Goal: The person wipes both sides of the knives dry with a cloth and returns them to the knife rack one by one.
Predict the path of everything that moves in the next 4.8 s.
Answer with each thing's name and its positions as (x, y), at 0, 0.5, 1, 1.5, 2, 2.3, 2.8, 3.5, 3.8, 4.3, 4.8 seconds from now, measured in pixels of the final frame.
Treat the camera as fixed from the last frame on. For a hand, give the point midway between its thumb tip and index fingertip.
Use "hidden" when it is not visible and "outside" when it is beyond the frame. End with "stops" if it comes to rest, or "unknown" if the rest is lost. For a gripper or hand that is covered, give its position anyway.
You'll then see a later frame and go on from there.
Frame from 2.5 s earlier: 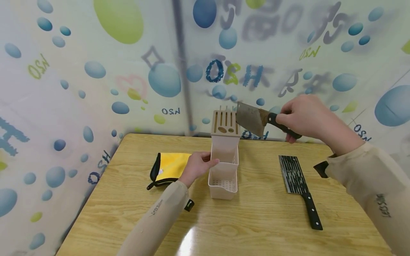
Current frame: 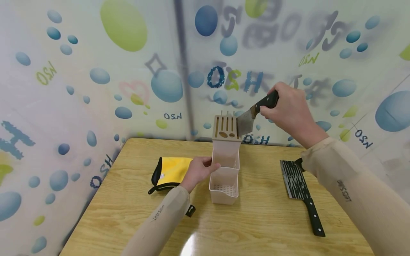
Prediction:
small steel cleaver with black handle: (252, 114) (250, 114) (247, 115) (246, 115) (244, 115) (244, 115) (242, 115) (240, 118) stops
right hand: (265, 101) (261, 101) (257, 102) (254, 103) (251, 104) (249, 103) (243, 105) (240, 110) (240, 111) (240, 111) (245, 115)

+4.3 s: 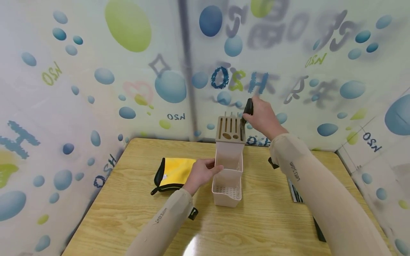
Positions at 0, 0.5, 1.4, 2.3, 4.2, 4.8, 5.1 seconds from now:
large black striped cleaver: (297, 197) (297, 197) (297, 197) (297, 197) (301, 191) (293, 186) (289, 184)
left hand: (217, 163) (217, 163) (196, 161) (180, 172) (180, 177) (178, 175) (176, 173)
right hand: (244, 113) (249, 116) (290, 154) (309, 196) (309, 216) (302, 206) (299, 204)

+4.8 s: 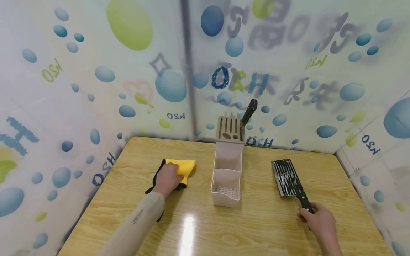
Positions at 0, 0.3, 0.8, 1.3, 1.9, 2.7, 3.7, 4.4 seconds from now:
large black striped cleaver: (293, 186) (289, 185) (285, 178) (281, 174) (276, 170) (272, 166) (249, 161) (234, 164)
yellow cloth with black trim: (177, 171) (176, 171) (174, 168) (178, 163) (183, 157) (187, 152) (192, 144) (201, 139)
left hand: (177, 175) (175, 173) (172, 170) (173, 165) (178, 159) (182, 153) (188, 145) (201, 138)
right hand: (300, 207) (298, 204) (292, 200) (289, 197) (287, 193) (283, 190) (261, 186) (246, 188)

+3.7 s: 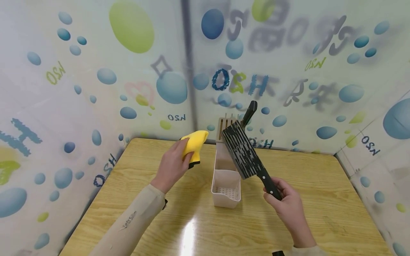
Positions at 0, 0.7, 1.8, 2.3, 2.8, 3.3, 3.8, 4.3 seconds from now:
large black striped cleaver: (249, 161) (234, 165) (230, 165) (230, 164) (230, 164) (229, 162) (230, 159) (231, 157)
yellow cloth with black trim: (193, 145) (201, 139) (201, 140) (205, 141) (204, 138) (205, 138) (210, 141) (215, 146)
left hand: (188, 146) (201, 139) (205, 143) (208, 144) (206, 139) (210, 141) (216, 145) (220, 151)
right hand: (261, 186) (247, 188) (243, 188) (241, 188) (240, 187) (238, 185) stops

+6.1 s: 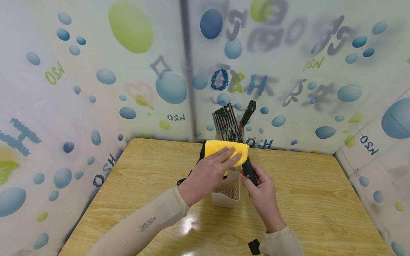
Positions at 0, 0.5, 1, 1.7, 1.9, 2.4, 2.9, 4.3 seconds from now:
left hand: (230, 165) (232, 164) (232, 158) (227, 152) (229, 154) (229, 159) (228, 164) (226, 153)

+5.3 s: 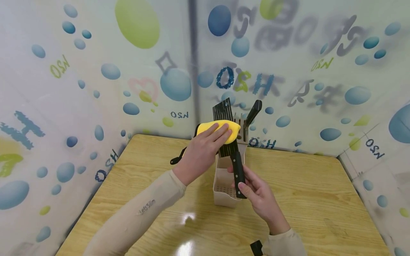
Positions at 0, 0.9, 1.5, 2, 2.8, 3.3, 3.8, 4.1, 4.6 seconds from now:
large black striped cleaver: (229, 143) (224, 147) (222, 148) (224, 146) (227, 143) (231, 140) (237, 136) stops
yellow cloth with black trim: (217, 132) (209, 120) (205, 115) (201, 116) (204, 122) (209, 127) (213, 134) (215, 138) (218, 142)
left hand: (219, 137) (210, 124) (204, 118) (199, 119) (204, 125) (209, 131) (214, 138) (216, 142) (222, 149)
right hand: (234, 171) (231, 175) (229, 177) (232, 176) (234, 172) (235, 169) (239, 166) stops

